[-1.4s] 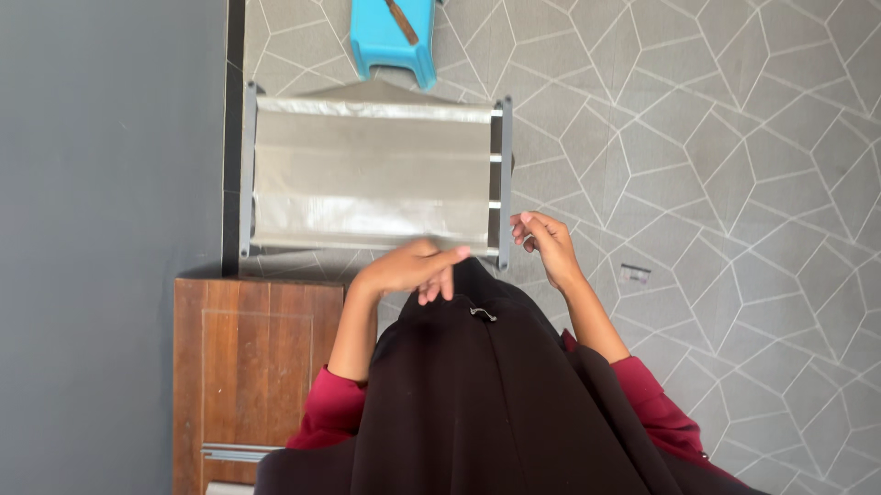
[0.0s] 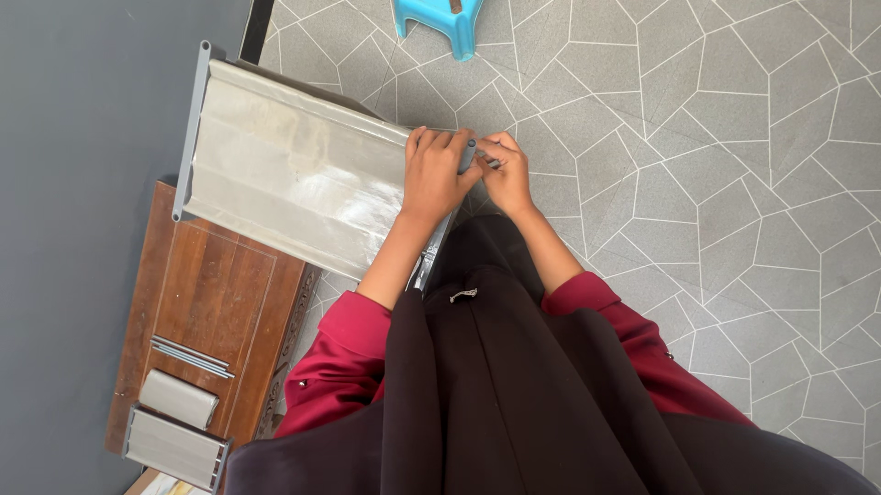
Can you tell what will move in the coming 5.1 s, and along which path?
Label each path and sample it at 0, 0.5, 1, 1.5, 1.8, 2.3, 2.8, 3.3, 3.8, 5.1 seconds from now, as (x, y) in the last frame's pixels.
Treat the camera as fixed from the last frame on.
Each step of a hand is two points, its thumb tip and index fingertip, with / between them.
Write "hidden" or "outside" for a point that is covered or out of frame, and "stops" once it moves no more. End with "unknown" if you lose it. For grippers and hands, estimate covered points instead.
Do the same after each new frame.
small dark gray plastic connectors: (493, 162) (490, 163) (490, 163) (489, 155) (334, 210) (252, 208) (240, 132) hidden hidden hidden
left hand: (475, 165)/(470, 135) (475, 159)/(469, 133) (477, 162)/(472, 145) (462, 171)/(445, 138) (344, 222)/(330, 190) (210, 226)/(215, 211) (168, 129)/(174, 120) (231, 62)/(232, 41) (251, 63)/(251, 35) (158, 95)/(162, 73)
right hand: (474, 158)/(469, 141) (474, 156)/(468, 139) (479, 157)/(473, 151) (481, 147)/(471, 126) (313, 202)/(311, 194) (227, 201)/(234, 197) (214, 122)/(219, 121) (193, 56)/(212, 30) (202, 46)/(221, 33) (163, 89)/(172, 75)

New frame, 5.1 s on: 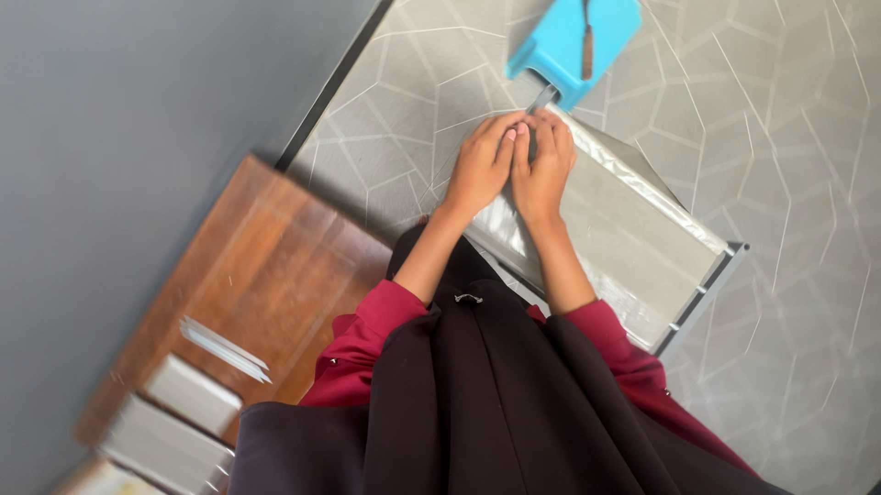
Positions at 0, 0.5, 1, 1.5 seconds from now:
left hand: (511, 131)/(519, 112) (367, 306)/(366, 288) outside/(234, 494) (234, 460)/(231, 453)
right hand: (520, 128)/(525, 116) (375, 288)/(374, 285) (247, 481)/(257, 472) (239, 445)/(245, 439)

